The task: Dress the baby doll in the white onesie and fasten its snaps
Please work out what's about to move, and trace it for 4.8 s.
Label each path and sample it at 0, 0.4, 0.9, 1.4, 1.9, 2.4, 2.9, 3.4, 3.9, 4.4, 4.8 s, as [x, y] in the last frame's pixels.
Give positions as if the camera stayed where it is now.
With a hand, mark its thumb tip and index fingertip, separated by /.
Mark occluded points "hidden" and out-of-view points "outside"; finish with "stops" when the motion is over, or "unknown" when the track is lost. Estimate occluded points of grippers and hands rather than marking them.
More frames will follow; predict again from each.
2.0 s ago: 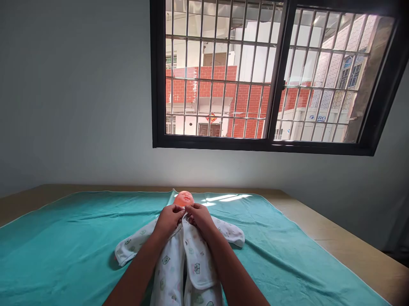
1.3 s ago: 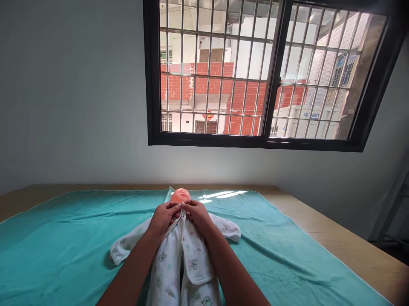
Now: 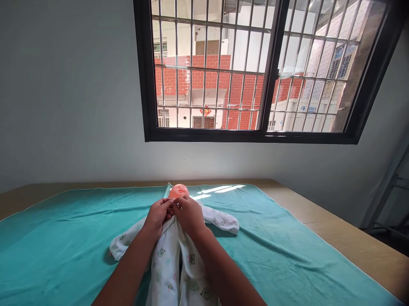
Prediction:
left hand: [177, 199]/[173, 201] [175, 203]/[173, 200] [176, 204]/[172, 200] [175, 207]/[171, 200] [176, 209]/[170, 204] [178, 209]/[169, 208] [178, 206]/[172, 205] [178, 207]/[170, 204] [177, 206]/[171, 204] [176, 206]/[172, 205] [174, 217]/[174, 215]
right hand: [175, 204]/[175, 209] [176, 204]/[174, 204] [175, 208]/[175, 202] [179, 204]/[178, 203] [178, 204]/[177, 204] [178, 203]/[177, 206] [182, 203]/[178, 206] [178, 203]/[174, 205] [177, 208]/[175, 205] [178, 208]/[178, 206] [178, 210]/[187, 213]

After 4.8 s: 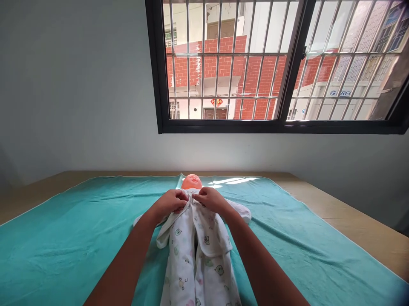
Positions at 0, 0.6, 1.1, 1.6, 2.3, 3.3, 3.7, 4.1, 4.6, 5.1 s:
left hand: [188, 203]/[188, 201] [196, 207]/[193, 210] [197, 199]/[194, 201] [199, 199]/[195, 200] [200, 197]/[192, 195] [194, 203]/[196, 199] [195, 201]/[192, 195] [195, 201]/[191, 196] [182, 210]/[180, 215] [190, 230]/[192, 232]
right hand: [192, 197]/[200, 201] [193, 205]/[198, 208] [198, 198]/[200, 205] [198, 199]/[200, 208] [197, 203]/[197, 205] [196, 204]/[198, 206] [196, 203]/[198, 204] [195, 201]/[198, 204] [189, 211]/[200, 215] [201, 231]/[201, 233]

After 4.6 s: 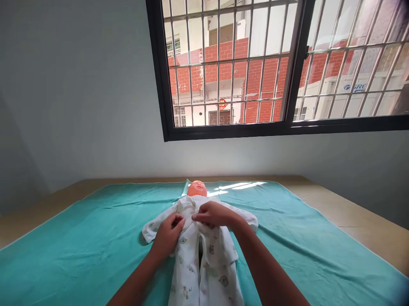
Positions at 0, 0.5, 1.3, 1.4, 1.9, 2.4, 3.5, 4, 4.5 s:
left hand: [186, 218]/[185, 222] [193, 237]/[196, 240] [193, 232]/[194, 231] [194, 232]/[193, 236] [201, 228]/[199, 235] [198, 231]/[200, 232] [196, 233]/[195, 236] stops
right hand: [192, 218]/[203, 223] [205, 239]/[205, 241] [200, 226]/[205, 239] [200, 228]/[204, 241] [203, 231]/[205, 242] [204, 235]/[201, 238] [200, 234]/[199, 237] stops

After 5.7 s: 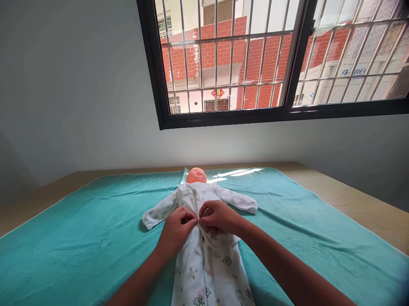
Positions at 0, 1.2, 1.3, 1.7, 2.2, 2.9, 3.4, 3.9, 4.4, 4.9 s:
left hand: [197, 219]/[198, 222] [196, 221]/[197, 223] [195, 221]/[197, 223] [196, 221]/[199, 222] [197, 220]/[197, 215] [156, 207]/[154, 206] [150, 205]/[146, 209] [145, 203]/[141, 202] [141, 206]/[138, 208] [133, 204]/[132, 204]
right hand: [203, 223]/[201, 221] [203, 220]/[200, 222] [203, 221]/[200, 222] [202, 222]/[201, 219] [201, 221]/[201, 218] [224, 219]/[228, 224] [233, 240]/[229, 244] [241, 219]/[240, 219] [254, 206]/[256, 204] [267, 197]/[268, 196]

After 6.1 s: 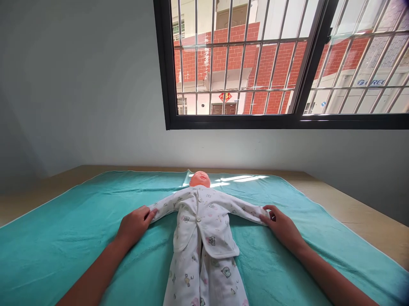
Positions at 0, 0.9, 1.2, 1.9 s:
left hand: [156, 210]/[149, 221] [163, 218]/[169, 209] [160, 215]/[165, 209] [167, 217]/[171, 209]
right hand: [262, 214]/[264, 210] [255, 223]/[244, 212] [256, 220]/[248, 221] [254, 224]/[245, 214]

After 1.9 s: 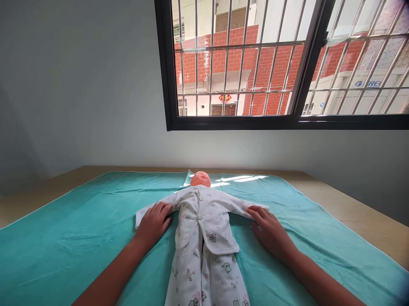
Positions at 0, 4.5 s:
left hand: [169, 216]/[173, 208] [182, 271]/[189, 263]

